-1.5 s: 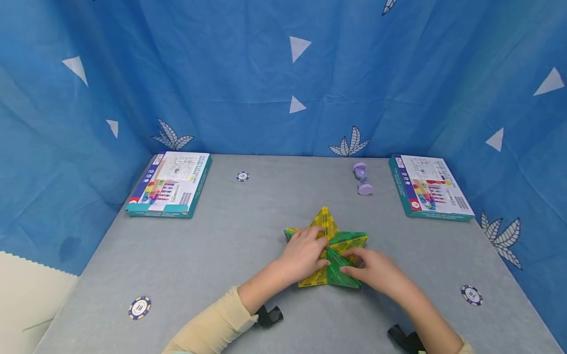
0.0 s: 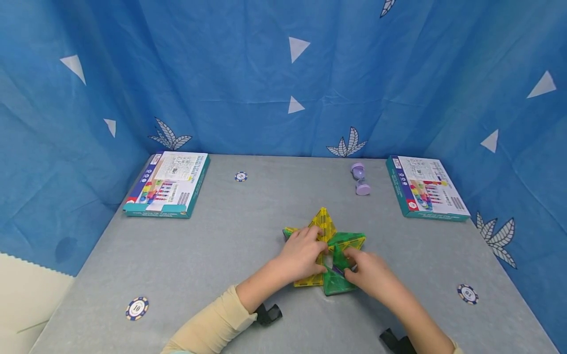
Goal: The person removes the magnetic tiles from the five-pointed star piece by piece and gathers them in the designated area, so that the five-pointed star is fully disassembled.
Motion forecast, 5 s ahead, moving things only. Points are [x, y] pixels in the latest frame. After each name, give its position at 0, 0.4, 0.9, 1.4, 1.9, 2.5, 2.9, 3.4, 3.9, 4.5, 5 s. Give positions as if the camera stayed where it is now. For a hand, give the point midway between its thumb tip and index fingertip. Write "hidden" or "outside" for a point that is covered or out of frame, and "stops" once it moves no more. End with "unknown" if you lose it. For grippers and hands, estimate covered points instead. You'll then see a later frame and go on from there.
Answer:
green right-triangle magnetic tile: [339, 256] [343, 255] [342, 252] [369, 207] stops
green right-triangle magnetic tile: [336, 284] [336, 284] [336, 284] [336, 284] [336, 284] [336, 284] [334, 279] [335, 281] [342, 289] [335, 251] [315, 223]
purple triangular magnetic tile: [338, 271] [338, 271] [338, 271] [338, 271] [338, 271] [338, 271] [342, 272] [341, 271] [346, 275] [342, 239] [342, 220]
left hand: [327, 267] [327, 268] [327, 268] [326, 265] [325, 265] [325, 266] [325, 265] [325, 265] [325, 265] [329, 244] [305, 219]
right hand: [343, 269] [348, 268] [348, 257] [376, 206] [371, 204] [376, 240] [338, 279] [330, 285] [343, 281] [338, 244] [343, 211]

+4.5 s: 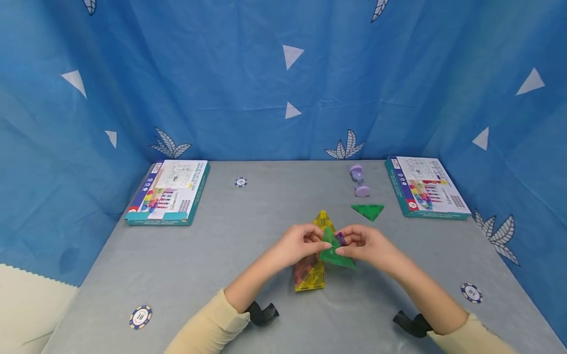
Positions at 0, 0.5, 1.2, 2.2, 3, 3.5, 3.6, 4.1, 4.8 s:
green right-triangle magnetic tile: [333, 253] [313, 226] [282, 191] [290, 192] stops
purple triangular magnetic tile: [340, 241] [339, 222] [330, 192] stops
left hand: [329, 246] [305, 222] [274, 191] [281, 185] [318, 253] [324, 267] [324, 267] [321, 268] [314, 267]
right hand: [337, 246] [342, 213] [333, 183] [334, 176] [341, 245] [321, 274] [319, 275] [321, 275] [327, 277]

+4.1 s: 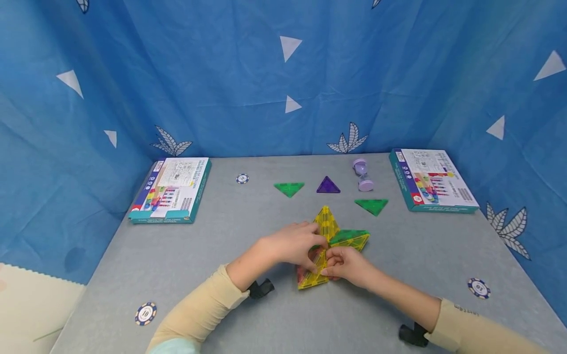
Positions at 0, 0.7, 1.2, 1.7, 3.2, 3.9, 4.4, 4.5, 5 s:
yellow right-triangle magnetic tile: [316, 275] [317, 275] [336, 267] [298, 194] [258, 195] stops
yellow equilateral magnetic tile: hidden hidden [311, 276] [311, 276] [311, 276] [309, 276] [313, 281] [316, 285] [366, 240]
left hand: [322, 265] [315, 265] [315, 263] stops
right hand: [322, 272] [328, 274] [343, 265] [305, 186] [302, 195] [315, 269] [318, 282] [321, 286] [379, 242]

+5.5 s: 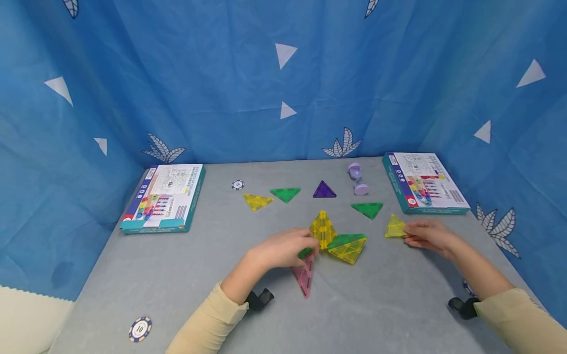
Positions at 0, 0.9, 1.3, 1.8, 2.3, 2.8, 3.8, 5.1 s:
pink triangular magnetic tile: [304, 274] [303, 274] [302, 273] [310, 273] [323, 271] [341, 207] [331, 215] [336, 216]
green right-triangle magnetic tile: [305, 254] [305, 254] [305, 254] [305, 254] [305, 254] [305, 254] [305, 254] [298, 282]
right hand: [407, 230] [313, 281] [311, 281] [318, 281] [332, 275] [348, 201] [336, 217] [314, 277]

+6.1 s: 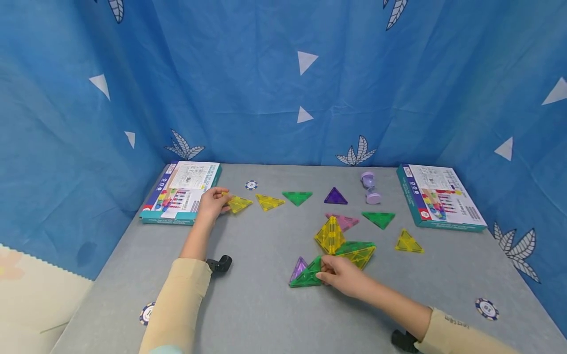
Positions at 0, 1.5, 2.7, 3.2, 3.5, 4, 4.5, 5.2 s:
purple triangular magnetic tile: [299, 268] [297, 275] [247, 238] [226, 232] stops
green right-triangle magnetic tile: [309, 276] [308, 279] [290, 232] [273, 224] stops
yellow right-triangle magnetic tile: [361, 257] [361, 257] [361, 257] [361, 257] [361, 257] [361, 257] [348, 255] [335, 265]
green right-triangle magnetic tile: [354, 247] [354, 247] [354, 247] [354, 247] [354, 247] [354, 247] [350, 245] [337, 255]
yellow magnetic tile pyramid: [330, 235] [330, 235] [330, 235] [330, 235] [330, 235] [330, 235] [337, 231] [327, 262]
left hand: [226, 194] [303, 272] [244, 234] [221, 226] [217, 221] [253, 218] [339, 251] [326, 270]
right hand: [320, 279] [321, 280] [294, 227] [278, 218] [281, 214] [309, 218] [352, 259] [333, 266]

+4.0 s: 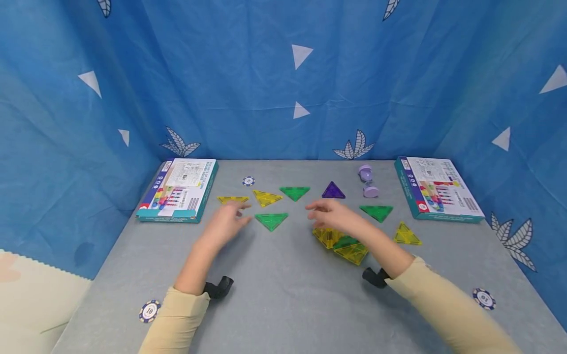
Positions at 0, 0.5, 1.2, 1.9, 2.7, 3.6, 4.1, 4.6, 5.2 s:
yellow right-triangle magnetic tile: [353, 253] [346, 250] [333, 259] [325, 267] [361, 237] [362, 242] [362, 242] [362, 242] hidden
green equilateral magnetic tile: hidden hidden hidden [322, 251] [323, 260] [322, 260] [321, 259] [319, 255] [342, 245]
green right-triangle magnetic tile: [347, 242] [349, 240] [338, 249] [319, 260] [316, 261] stops
yellow magnetic tile pyramid: [326, 237] [336, 226] [328, 257] hidden hidden [308, 263] [304, 265] [305, 266] [301, 264]
left hand: [250, 215] [337, 245] [324, 266] [311, 268] [310, 269] [307, 269] stops
right hand: [307, 213] [350, 253] [331, 261] [319, 269] [375, 231] [353, 252] [333, 259] [325, 258] [346, 240]

